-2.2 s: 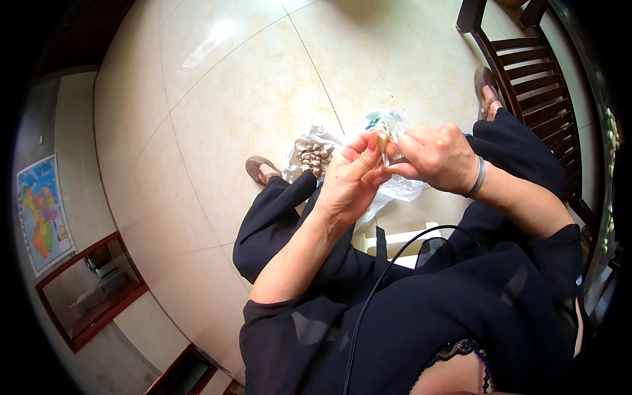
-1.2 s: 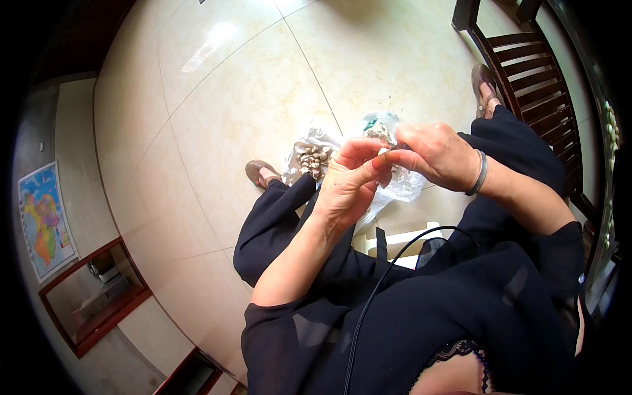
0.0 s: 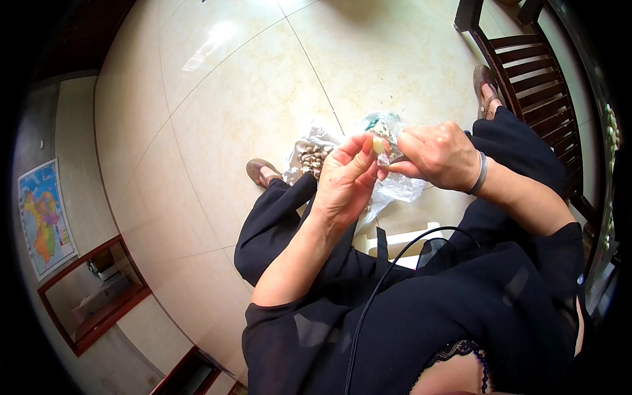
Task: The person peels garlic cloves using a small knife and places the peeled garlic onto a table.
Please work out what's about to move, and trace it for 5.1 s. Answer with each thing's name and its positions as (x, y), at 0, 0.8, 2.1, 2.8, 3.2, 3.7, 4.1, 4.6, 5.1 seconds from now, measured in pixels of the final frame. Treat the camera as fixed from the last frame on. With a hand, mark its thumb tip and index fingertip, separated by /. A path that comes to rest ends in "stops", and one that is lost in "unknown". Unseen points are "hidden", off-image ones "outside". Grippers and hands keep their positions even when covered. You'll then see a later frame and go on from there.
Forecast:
garlic clove: (378, 144) (378, 145) (385, 151) (388, 150) (372, 146) (374, 153) (384, 163) (375, 160) (381, 162)
small knife with blue handle: hidden (411, 126) (407, 137) (417, 139) (427, 136) (412, 148) (407, 154) stops
left hand: (368, 145)/(378, 138) (371, 146)/(376, 133) (378, 152)/(381, 148) (381, 153)/(387, 148) (364, 144)/(378, 140) (367, 154)/(374, 146) (375, 162)/(382, 158) (366, 159)/(377, 156) (376, 162)/(387, 153)
right hand: (389, 170)/(411, 149) (395, 149)/(391, 148) (398, 150)/(399, 144) (399, 151)/(401, 145) (399, 146)/(400, 141) (389, 173)/(395, 156) (393, 164)/(395, 159) (394, 165)/(399, 159) (390, 168)/(394, 161)

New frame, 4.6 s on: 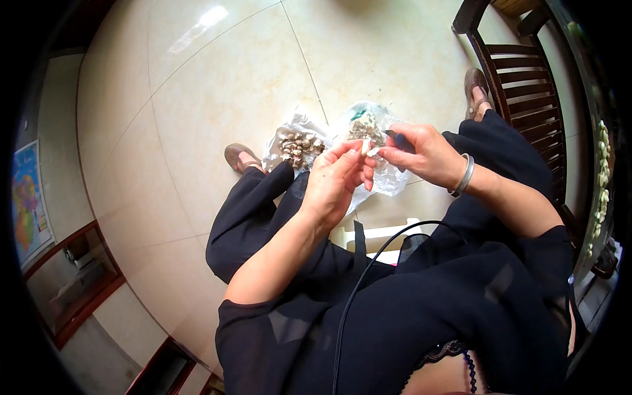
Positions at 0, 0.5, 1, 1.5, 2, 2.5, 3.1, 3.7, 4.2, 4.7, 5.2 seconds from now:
garlic clove: (366, 147) (373, 150) (373, 153) (362, 148) (373, 154) (373, 162) (376, 155) (366, 145) (373, 145) stops
small knife with blue handle: (401, 142) (403, 141) (404, 144) (400, 151) (408, 145) (405, 143) (411, 142) (402, 152) (409, 134) (415, 138) (417, 137)
left hand: (357, 145)/(368, 144) (369, 148)/(380, 140) (368, 152)/(379, 147) (361, 153)/(370, 139) (367, 155)/(370, 149) (363, 148)/(364, 154) (365, 153)/(369, 147) (355, 147)/(358, 138) (368, 156)/(367, 140) (365, 159)/(369, 144) (371, 160)/(368, 148)
right hand: (386, 153)/(391, 148) (382, 156)/(386, 150) (389, 153)/(385, 152) (386, 164)/(392, 160) (380, 167)/(383, 146) (381, 170)/(381, 157) (383, 162)/(389, 149) (383, 175)/(382, 160) (386, 155)/(384, 144) (389, 156)/(384, 146) (391, 152)/(384, 145)

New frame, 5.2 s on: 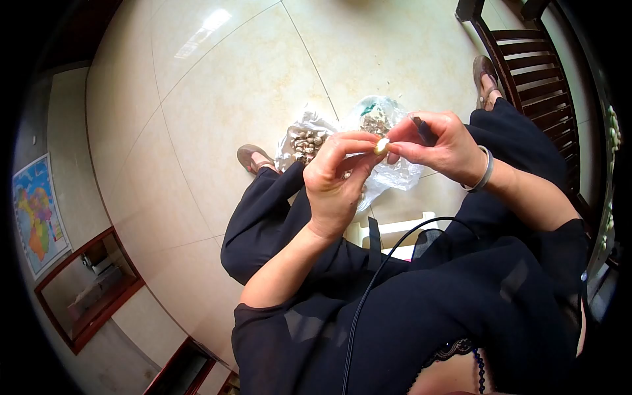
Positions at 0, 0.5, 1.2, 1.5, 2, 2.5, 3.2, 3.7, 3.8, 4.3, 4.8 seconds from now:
garlic clove: (381, 146) (381, 145) (380, 145) (379, 144) (383, 147) (374, 139) (372, 142) (379, 154) (379, 155) (375, 153) (383, 161)
small knife with blue handle: (425, 131) (424, 131) (424, 128) (424, 124) (420, 126) (419, 128) (419, 140) (415, 154) (415, 154) (419, 143) (417, 144)
left hand: (378, 157)/(375, 145) (379, 157)/(376, 147) (378, 158)/(372, 149) (377, 157)/(370, 146) (377, 161)/(376, 151) (370, 147)/(372, 124) (358, 140)/(369, 134) (367, 141)/(377, 145) (368, 142)/(379, 147) (363, 140)/(381, 150) (382, 149)/(389, 167)
right hand: (398, 148)/(391, 140) (400, 145)/(391, 142) (400, 143)/(393, 142) (401, 141)/(394, 134) (397, 145)/(398, 138) (400, 139)/(403, 137) (395, 156)/(400, 144) (397, 160)/(395, 153) (397, 161)/(396, 156) (400, 155)/(395, 147) (394, 162)/(390, 150)

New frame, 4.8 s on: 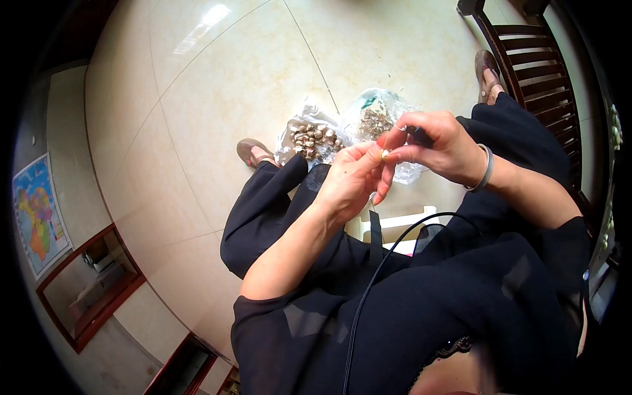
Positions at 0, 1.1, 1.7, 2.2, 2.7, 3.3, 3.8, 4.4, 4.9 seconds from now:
garlic clove: (384, 154) (385, 146) (402, 124) (397, 118) (398, 121) (393, 125) (386, 122) (376, 118) (376, 124)
small knife with blue handle: (419, 136) (419, 139) (416, 115) (417, 110) (415, 115) (418, 117) (429, 107) (430, 116) (421, 124)
left hand: (383, 142)/(391, 160) (379, 138)/(392, 155) (390, 125)/(390, 118) (386, 127)/(388, 110) (386, 130)/(390, 112) (382, 136)/(384, 117) (381, 129)/(379, 113) (362, 123)/(372, 108) (366, 131)/(374, 112)
right hand: (395, 155)/(392, 143) (397, 150)/(398, 138) (402, 126)/(406, 118) (405, 119)/(403, 115) (404, 122)/(406, 117) (404, 125)/(402, 115) (409, 118)/(408, 117) (402, 128)/(407, 120) (396, 138)/(403, 136)

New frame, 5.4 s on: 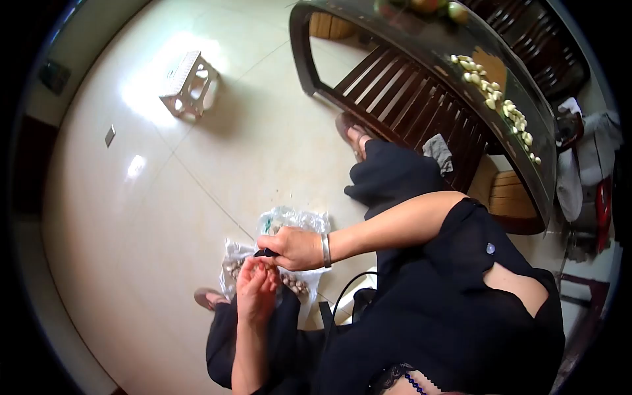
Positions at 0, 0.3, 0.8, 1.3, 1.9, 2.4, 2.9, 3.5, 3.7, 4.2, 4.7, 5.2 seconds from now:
garlic clove: (255, 257) (263, 252) (280, 205) (489, 63) hidden hidden hidden hidden hidden hidden hidden hidden
small knife with blue handle: (267, 254) (264, 232) (282, 189) (348, 226) (315, 232) (293, 236) (286, 248) (317, 231) (319, 223) (304, 243) (306, 248) (308, 249)
clear plastic bag of garlic skins: (291, 223) (291, 223) (291, 223) (291, 223) (291, 223) (291, 223) (291, 223) (294, 240) stops
left hand: (260, 266)/(260, 260) (257, 265)/(254, 246) (266, 210)/(267, 203) (489, 79)/(485, 76) (452, 28)/(450, 28) (266, 250)/(253, 236) (268, 248)/(283, 236) (279, 279)/(274, 281) (276, 301)/(269, 304) (266, 294)/(260, 291) (276, 295)/(266, 289) (287, 287)/(280, 285)
right hand: (260, 263)/(268, 252) (256, 243)/(264, 238) (268, 194)/(274, 206) (295, 193)/(303, 201) (301, 179)/(298, 178) (293, 241)/(291, 235) (283, 250)/(285, 246) (314, 244)/(309, 235) (317, 236)/(318, 228) (305, 248)/(304, 243) (306, 253)/(305, 248) (308, 253)/(307, 248)

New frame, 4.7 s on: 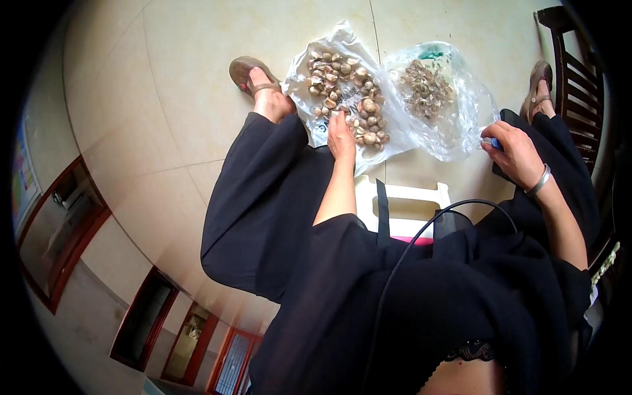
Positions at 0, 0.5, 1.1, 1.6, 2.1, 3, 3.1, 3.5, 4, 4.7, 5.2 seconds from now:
small knife with blue handle: (492, 142) (492, 145) (496, 146) (502, 152) (498, 151) (492, 155) (491, 156) (492, 157) (492, 158) (493, 156) (484, 157)
clear plastic bag of garlic skins: (434, 98) (434, 98) (434, 98) (434, 98) (434, 98) (434, 98) (434, 98) (446, 92) (433, 86) (440, 89) (440, 89)
left hand: (348, 127)/(343, 112) (367, 129)/(361, 121) (347, 113)/(344, 115) (347, 109)/(345, 108) (354, 111)/(350, 109) (369, 149)/(371, 158) (367, 144)/(369, 152) (343, 106)/(352, 109) (371, 146)/(373, 151) (350, 98)/(342, 95) (368, 81)/(365, 83)
right hand: (488, 146)/(489, 140) (488, 149)/(489, 141) (493, 151)/(495, 143) (500, 157)/(502, 148) (497, 155)/(498, 144) (496, 160)/(494, 148) (495, 162)/(493, 150) (496, 161)/(495, 150) (498, 163)/(497, 151) (495, 156)/(495, 148) (487, 157)/(488, 153)

